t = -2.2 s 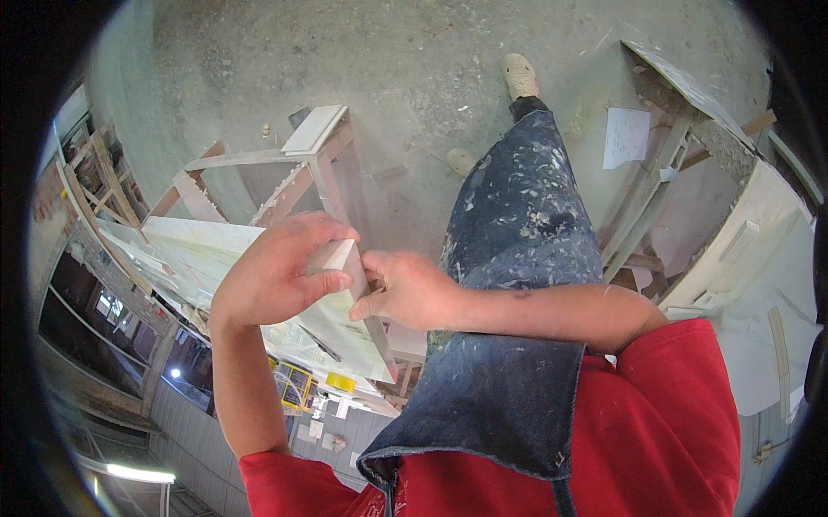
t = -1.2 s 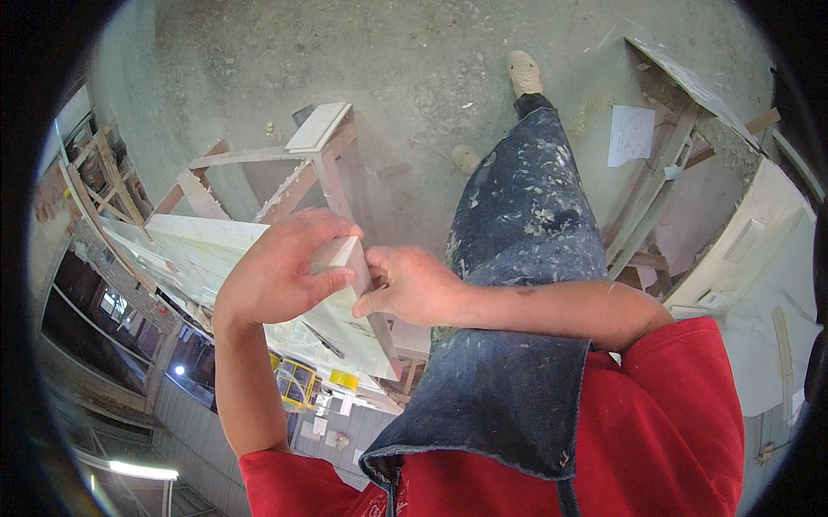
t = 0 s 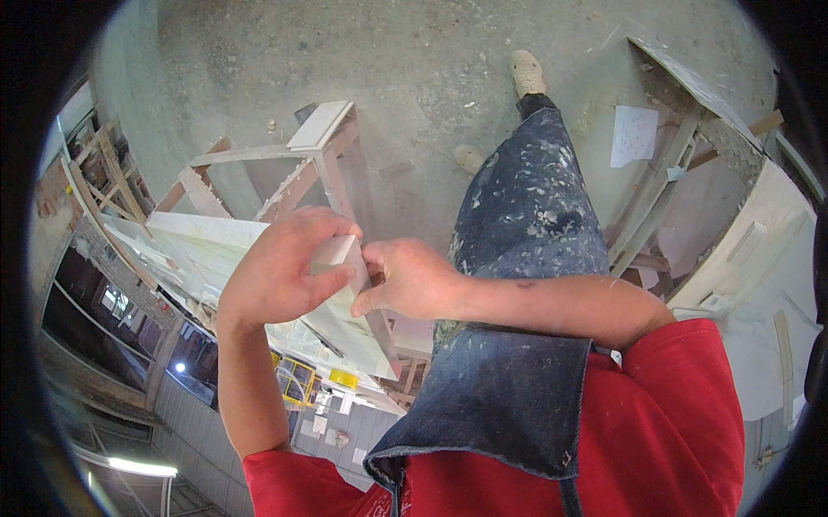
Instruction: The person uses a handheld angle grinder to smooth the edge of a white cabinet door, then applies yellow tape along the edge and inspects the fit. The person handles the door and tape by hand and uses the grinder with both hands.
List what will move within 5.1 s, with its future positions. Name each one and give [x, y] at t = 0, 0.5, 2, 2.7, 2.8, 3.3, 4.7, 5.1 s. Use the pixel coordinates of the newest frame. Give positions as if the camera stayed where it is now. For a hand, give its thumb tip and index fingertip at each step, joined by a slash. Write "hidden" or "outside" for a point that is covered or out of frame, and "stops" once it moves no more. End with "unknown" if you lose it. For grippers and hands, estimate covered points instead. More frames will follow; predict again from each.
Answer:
dark utility knife: [325, 340] [325, 340] [325, 340] [325, 340] [325, 340] [325, 340] [303, 338] [189, 306]
left hand: [342, 274]/[348, 231] [341, 275]/[348, 230] [208, 209]/[201, 244] [187, 175]/[198, 206] [182, 169]/[190, 198] [175, 248]/[180, 262] [291, 339]/[296, 345] [210, 318]/[208, 323]

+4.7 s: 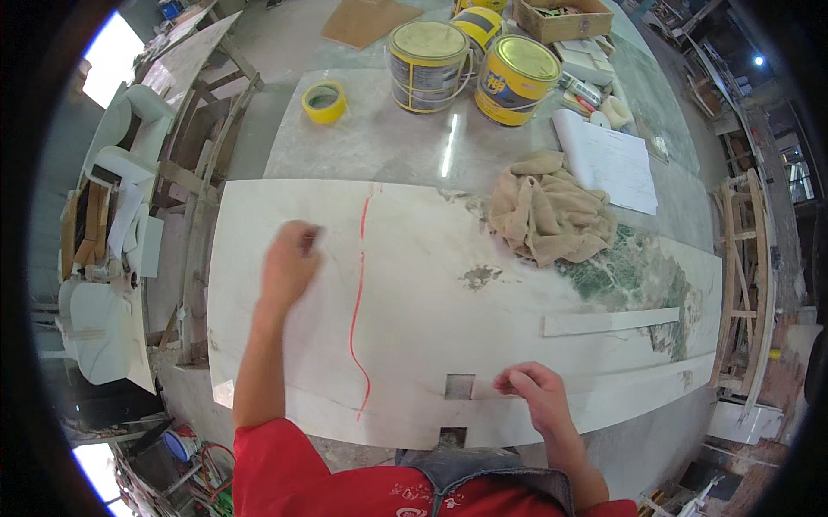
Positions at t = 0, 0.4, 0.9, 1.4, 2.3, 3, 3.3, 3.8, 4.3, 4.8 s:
yellow tape roll: [325, 102] [325, 102] [339, 124] [545, 479] [574, 492] outside outside outside outside [570, 513]
dark utility knife: [312, 239] [533, 321] [582, 388] [600, 449] [615, 473] [622, 495] [627, 500] [614, 508] [603, 500] [601, 466]
left hand: [314, 256]/[312, 240] [456, 320]/[484, 303] [335, 143]/[337, 125] [501, 501]/[530, 465] outside/[556, 476] outside outside outside outside outside
right hand: [517, 370]/[503, 372] [537, 319]/[518, 322] [565, 390]/[559, 392] [567, 486]/[567, 455] [583, 503]/[589, 476] [601, 516]/[597, 495] [604, 516]/[599, 506] outside/[581, 507] outside/[567, 502] [578, 499]/[562, 479]

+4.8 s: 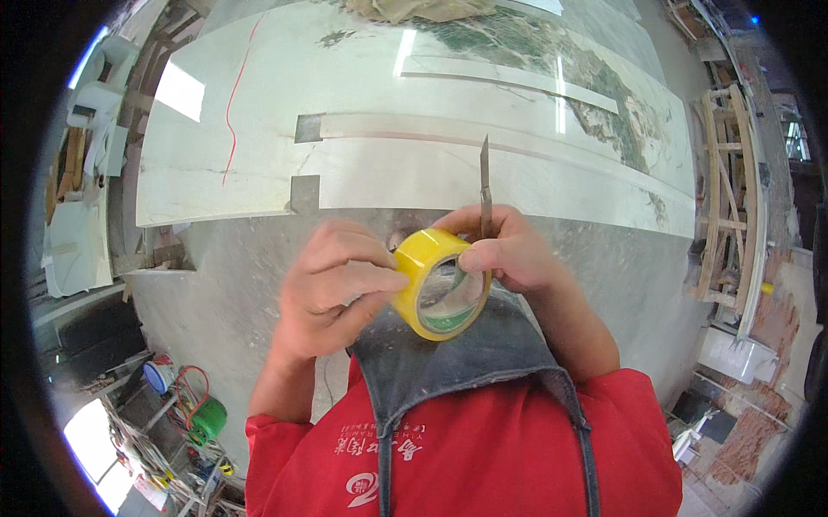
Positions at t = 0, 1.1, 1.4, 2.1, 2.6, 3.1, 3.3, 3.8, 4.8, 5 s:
yellow tape roll: [440, 284] [342, 273] [328, 250] [343, 263] [343, 265] [344, 262] [345, 262] [350, 264] [357, 268] [358, 267]
dark utility knife: [486, 200] [363, 282] hidden hidden hidden hidden [361, 264] [386, 252] [376, 227] [365, 227]
left hand: [387, 293]/[399, 282] [317, 247]/[319, 242] [316, 209]/[324, 198] [341, 169]/[353, 155] [390, 151]/[398, 126] [374, 194]/[379, 171] [335, 219]/[328, 194] [343, 241]/[350, 234] [348, 241]/[355, 245] [347, 241]/[354, 244]
right hand: [457, 263]/[431, 233] [338, 287]/[365, 290] [319, 273]/[347, 281] [334, 276]/[352, 284] [335, 275]/[353, 283] [338, 278]/[358, 285] [342, 283]/[364, 284] [380, 261]/[395, 258] [387, 232]/[388, 229] [381, 233]/[383, 230]

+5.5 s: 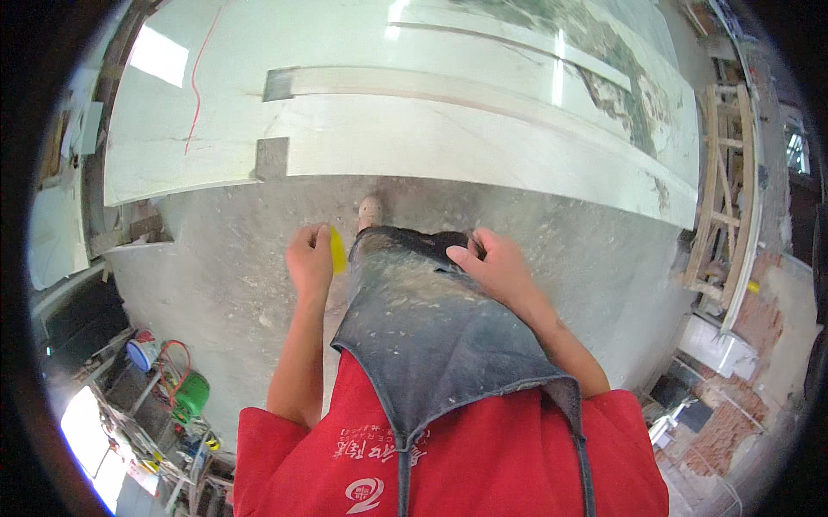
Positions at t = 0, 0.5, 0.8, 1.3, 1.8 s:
yellow tape roll: [336, 249] [505, 236] [503, 247] [511, 232] [617, 257]
dark utility knife: [474, 244] [530, 251] [523, 262] [532, 242] [628, 269]
left hand: [328, 226]/[328, 225] [496, 213]/[489, 207] [503, 158]/[498, 154] [521, 138]/[521, 132] [641, 193]/[637, 187]
right hand: [454, 253]/[478, 260] [507, 261]/[524, 260] [501, 263]/[517, 268] [512, 248]/[525, 258] [616, 268]/[616, 278]

